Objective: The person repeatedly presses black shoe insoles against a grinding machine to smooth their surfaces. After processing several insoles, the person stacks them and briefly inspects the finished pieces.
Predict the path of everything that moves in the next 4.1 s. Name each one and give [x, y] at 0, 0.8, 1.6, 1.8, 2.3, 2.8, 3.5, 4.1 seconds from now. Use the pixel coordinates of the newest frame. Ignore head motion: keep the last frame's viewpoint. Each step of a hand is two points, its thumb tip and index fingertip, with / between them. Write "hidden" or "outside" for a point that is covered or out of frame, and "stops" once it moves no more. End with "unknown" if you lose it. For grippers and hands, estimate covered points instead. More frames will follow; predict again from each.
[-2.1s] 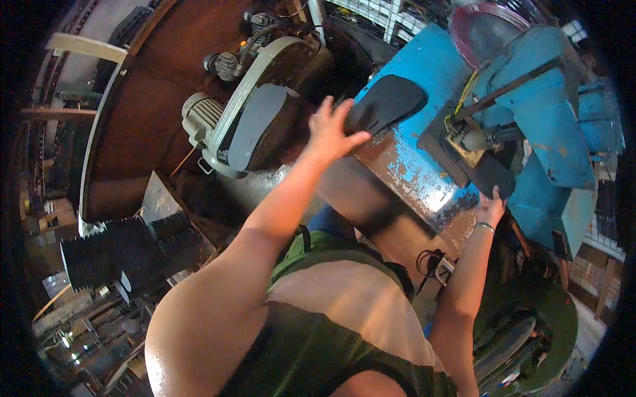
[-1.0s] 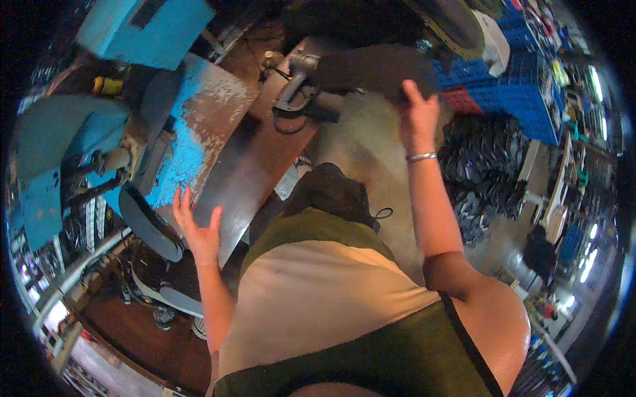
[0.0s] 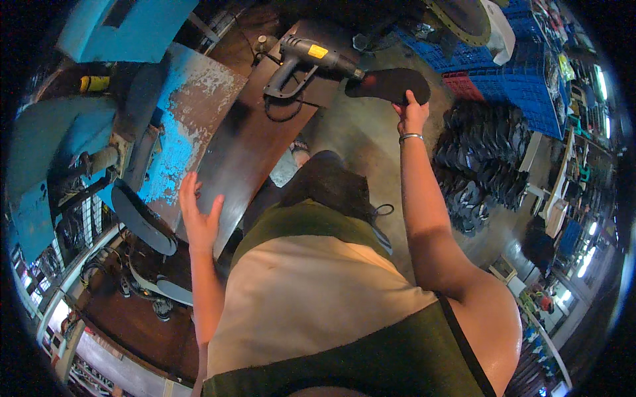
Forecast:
black shoe insole: [139, 104] [142, 126] [195, 158] [188, 165] [135, 214] [139, 222] stops
black shoe insole: [390, 85] [287, 38] [147, 113] [148, 112] [151, 100] [155, 93] [144, 109] [144, 109]
black shoe insole: [176, 292] [176, 292] [176, 292] [176, 292] [176, 292] [182, 286] [185, 206] [413, 83]
left hand: [219, 197]/[194, 173] [171, 104]/[154, 83] [214, 183]/[196, 156] [212, 188]/[189, 167] [166, 214]/[146, 223] [210, 282]/[192, 292] [216, 243]/[187, 238] [221, 203]/[202, 174]
right hand: [408, 90]/[415, 88] [365, 33]/[373, 20] [165, 80]/[170, 70] [167, 81]/[170, 73] [167, 78]/[172, 69] [167, 73]/[172, 69] [203, 197]/[192, 173] [425, 88]/[432, 87]

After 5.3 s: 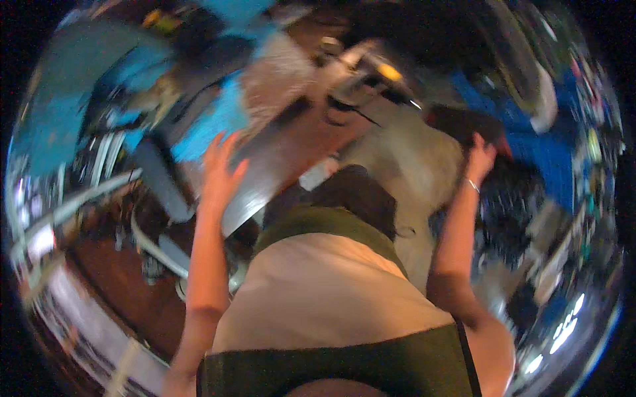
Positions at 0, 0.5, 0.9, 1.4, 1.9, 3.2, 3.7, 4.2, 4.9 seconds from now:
black shoe insole: [207, 71] [200, 83] [239, 143] [207, 163] [161, 176] stops
black shoe insole: [465, 127] [283, 22] [203, 66] [215, 61] [224, 48] [210, 59] stops
black shoe insole: [174, 253] [174, 253] [174, 253] [174, 253] [174, 253] [318, 106] [446, 120] [452, 126] [465, 112]
left hand: [243, 163]/[236, 134] [235, 78]/[230, 50] [256, 168]/[243, 134] [229, 198]/[204, 181] [183, 198]/[157, 205] [277, 186]/[253, 148] [268, 175]/[256, 137] [265, 188]/[253, 154] [233, 99]/[218, 69]
right hand: [476, 134]/[481, 139] [359, 23]/[372, 8] [226, 41]/[230, 32] [239, 40]/[245, 31] [235, 38]/[248, 25] [341, 103]/[346, 82] [454, 124]/[458, 131] [463, 133]/[463, 136] [487, 120]/[483, 117]

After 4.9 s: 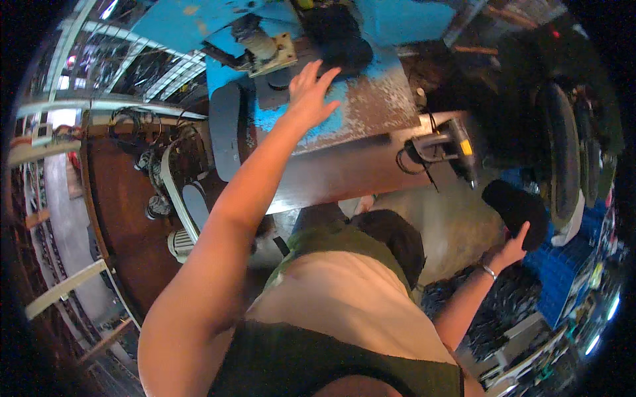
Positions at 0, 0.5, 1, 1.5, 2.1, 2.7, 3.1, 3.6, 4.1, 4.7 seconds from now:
black shoe insole: [328, 64] [334, 122] [329, 143] [255, 148] [221, 132] stops
black shoe insole: [517, 210] [342, 45] [324, 65] [333, 63] [346, 59] [337, 59] stops
black shoe insole: [196, 206] [196, 206] [196, 206] [196, 206] [200, 208] [236, 172] [501, 177] [489, 208] [489, 210] [522, 207]
left hand: [336, 103]/[338, 70] [349, 147]/[361, 118] [317, 174]/[321, 141] [264, 195]/[239, 174] [222, 219]/[194, 213] [264, 209]/[229, 189] [329, 198]/[326, 149] [326, 200]/[331, 157] [324, 194]/[329, 153] [352, 118]/[354, 82]
right hand: [526, 223]/[524, 219] [383, 45]/[390, 40] [356, 61]/[361, 57] [358, 61]/[362, 57] [364, 63]/[368, 59] [358, 116]/[342, 112] [510, 195]/[515, 193] [493, 215]/[495, 219] [495, 218]/[499, 221] [531, 221]/[536, 220]

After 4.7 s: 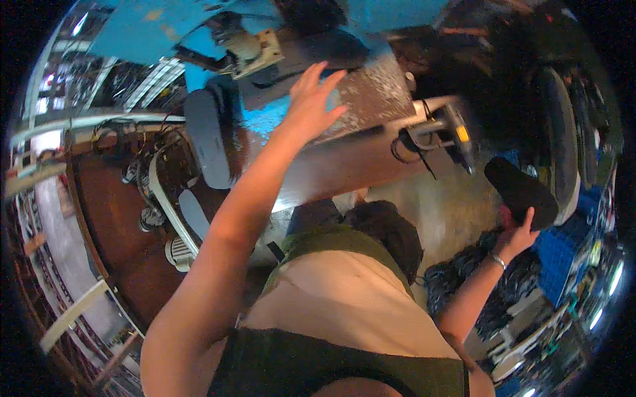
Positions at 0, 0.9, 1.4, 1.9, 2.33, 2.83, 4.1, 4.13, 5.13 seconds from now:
black shoe insole: [320, 54] [322, 133] [247, 142] [209, 134] stops
black shoe insole: [521, 193] [308, 51] [324, 48] [333, 41] [332, 41] [323, 49] [323, 49] [323, 49] [333, 126]
black shoe insole: [194, 213] [194, 213] [194, 213] [194, 213] [179, 218] [345, 155] [485, 194] [484, 193] [313, 51]
left hand: [343, 110]/[343, 72] [313, 164]/[318, 129] [255, 194]/[227, 173] [206, 208]/[181, 211] [207, 231]/[189, 231] [314, 197]/[302, 158] [319, 192]/[323, 152] [320, 190]/[323, 151] [338, 156]/[349, 119]
right hand: [530, 206]/[535, 205] [340, 40]/[346, 36] [342, 41]/[351, 36] [346, 37]/[349, 35] [346, 35]/[345, 36] [372, 148]/[363, 124] [494, 206]/[494, 208] [493, 205]/[493, 207] [353, 44]/[359, 41]

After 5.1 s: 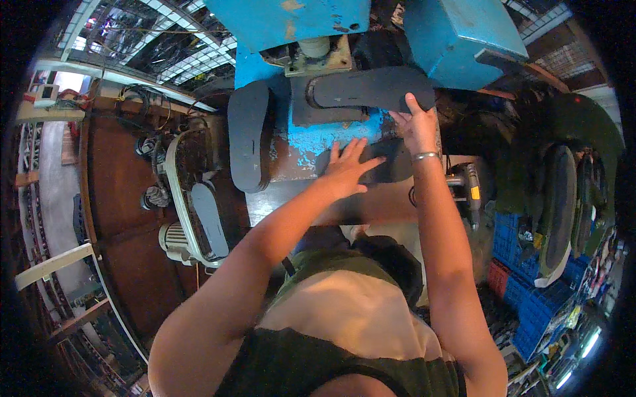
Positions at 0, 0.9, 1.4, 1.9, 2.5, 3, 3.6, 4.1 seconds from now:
black shoe insole: [370, 162] [238, 125] [246, 133] stops
black shoe insole: [374, 89] [375, 91] [388, 89] [382, 88] [382, 88] [382, 88] [382, 88] [373, 93]
black shoe insole: [209, 218] [209, 218] [209, 207] [211, 191] [512, 265] [489, 258] [484, 248] [526, 234]
left hand: [365, 190]/[383, 159] [264, 173]/[234, 155] [231, 228]/[208, 215] [251, 228]/[218, 212] [356, 218]/[370, 184] [349, 218]/[363, 186] [344, 214]/[356, 183] [391, 137]/[403, 106]
right hand: [409, 93]/[413, 91] [402, 91]/[404, 90] [406, 91]/[405, 90] [414, 118]/[409, 115] [514, 278]/[520, 279] [492, 269]/[494, 271] [488, 259]/[490, 261] [529, 263]/[533, 260]

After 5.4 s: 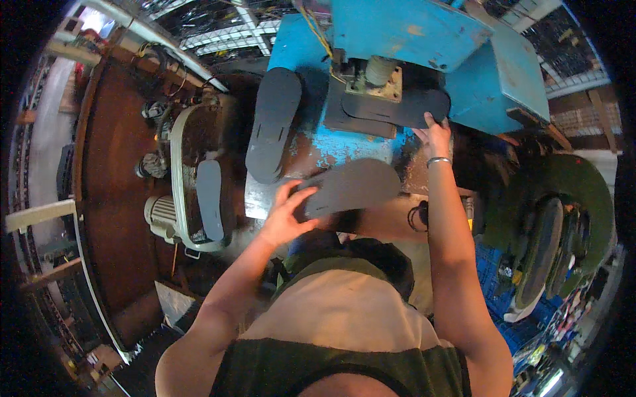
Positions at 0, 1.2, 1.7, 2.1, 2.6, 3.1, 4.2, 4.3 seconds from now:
black shoe insole: [348, 187] [274, 119] stops
black shoe insole: [397, 107] [409, 107] [406, 104] [406, 104] [406, 104] [406, 104] [378, 182] [376, 181]
black shoe insole: [210, 198] [192, 183] [432, 224] [476, 293] [469, 291] [465, 285] [398, 111] [395, 110]
left hand: [315, 221]/[314, 188] [212, 203]/[191, 194] [355, 242]/[375, 210] [363, 226]/[385, 192] [351, 232]/[373, 203] [355, 220]/[377, 192] [367, 206]/[383, 182] [360, 203]/[374, 172]
right hand: [425, 112]/[435, 110] [433, 112]/[428, 115] [441, 232]/[439, 218] [477, 301]/[475, 303] [469, 300]/[468, 301] [469, 293]/[463, 296] [422, 121]/[425, 122] [420, 122]/[423, 123]

